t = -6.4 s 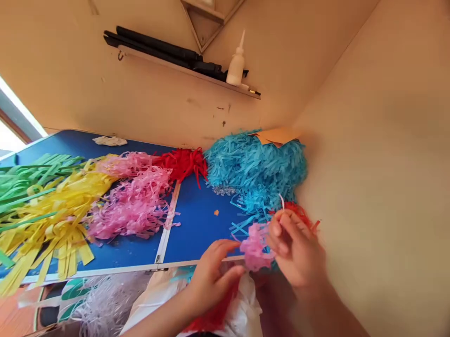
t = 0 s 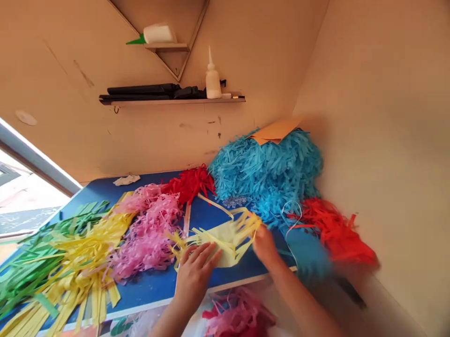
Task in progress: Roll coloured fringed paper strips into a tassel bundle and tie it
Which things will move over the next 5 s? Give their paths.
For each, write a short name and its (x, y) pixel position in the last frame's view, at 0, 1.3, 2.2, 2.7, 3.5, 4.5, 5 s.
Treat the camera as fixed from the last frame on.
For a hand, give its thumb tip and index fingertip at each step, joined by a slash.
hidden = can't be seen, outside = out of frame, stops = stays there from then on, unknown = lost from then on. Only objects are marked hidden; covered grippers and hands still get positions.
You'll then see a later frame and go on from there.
yellow fringed paper strip: (221, 240) (231, 244) (228, 249) (228, 248) (227, 242) stops
left hand: (209, 259)/(222, 252) (219, 284)/(227, 254) (214, 245)/(212, 255) (214, 243)/(215, 235) (220, 255)/(220, 245) (215, 241)/(210, 249) (220, 248)/(221, 246)
right hand: (253, 223)/(248, 216) (240, 258)/(235, 262) (237, 239)/(241, 245) (239, 237)/(242, 230) (240, 244)/(236, 247) (239, 237)/(240, 239) (232, 239)/(233, 243)

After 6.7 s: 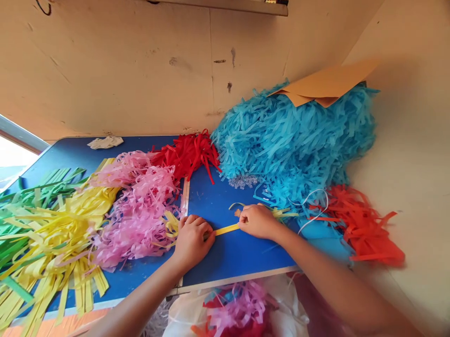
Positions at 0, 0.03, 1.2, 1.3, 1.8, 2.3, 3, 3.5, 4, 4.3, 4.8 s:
yellow fringed paper strip: (226, 229) (226, 230) (225, 229) (223, 229) (226, 228) (232, 226) (222, 221) outside (239, 332) (219, 317) (228, 313)
left hand: (213, 231)/(210, 237) (214, 231)/(210, 237) (220, 229)/(220, 232) (218, 229)/(220, 234) (213, 230)/(212, 233) (217, 228)/(226, 226) (219, 222)/(222, 225) (230, 326)/(240, 325) (240, 307)/(249, 303) (213, 292)/(220, 301) (234, 287)/(237, 296)
right hand: (243, 221)/(246, 227) (243, 221)/(246, 227) (228, 227)/(230, 227) (229, 226)/(230, 230) (240, 224)/(243, 225) (242, 220)/(243, 223) (225, 221)/(230, 225) outside/(241, 311) (245, 309)/(247, 309) (266, 195)/(260, 195) (261, 189)/(263, 187)

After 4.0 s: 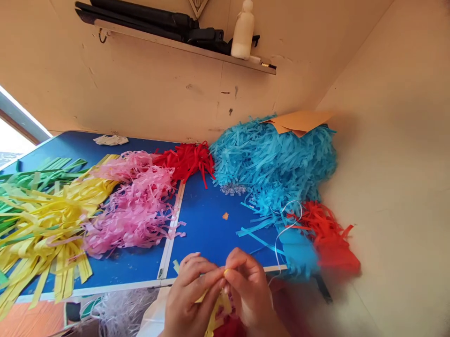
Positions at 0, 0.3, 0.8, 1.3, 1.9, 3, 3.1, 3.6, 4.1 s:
yellow fringed paper strip: (219, 295) (204, 285) (210, 289) (206, 290) (226, 283) (221, 288) (227, 288) (215, 296) hidden
white string: (290, 220) (290, 220) (290, 220) (290, 220) (290, 220) (290, 220) (290, 220) (290, 220) (282, 225)
left hand: (222, 279)/(229, 274) (202, 263)/(205, 277) (218, 266)/(219, 280) (216, 262)/(216, 272) (224, 280)/(230, 282) (223, 288)/(226, 288) (223, 290)/(228, 291) (223, 294)/(223, 298) unknown
right hand: (226, 277)/(227, 280) (253, 201)/(247, 202) (249, 198)/(251, 197) (220, 265)/(217, 266) (228, 282)/(232, 278) (233, 289)/(231, 291) (234, 288)/(231, 289) (257, 259)/(256, 255) (283, 210)/(282, 214)

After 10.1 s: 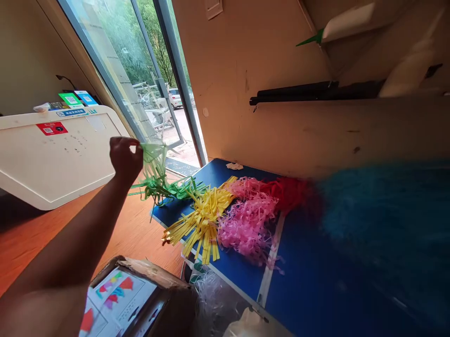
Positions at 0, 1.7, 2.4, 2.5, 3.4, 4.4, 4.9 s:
green fringed paper strip: (155, 164) (276, 227) (326, 290) (329, 305) (316, 289) (332, 303) (325, 298)
left hand: (139, 147)/(138, 143) (266, 215)/(265, 220) (276, 261)/(294, 246) (297, 292)/(316, 262) (289, 274)/(305, 272) (312, 292)/(310, 294) (309, 279)/(302, 284)

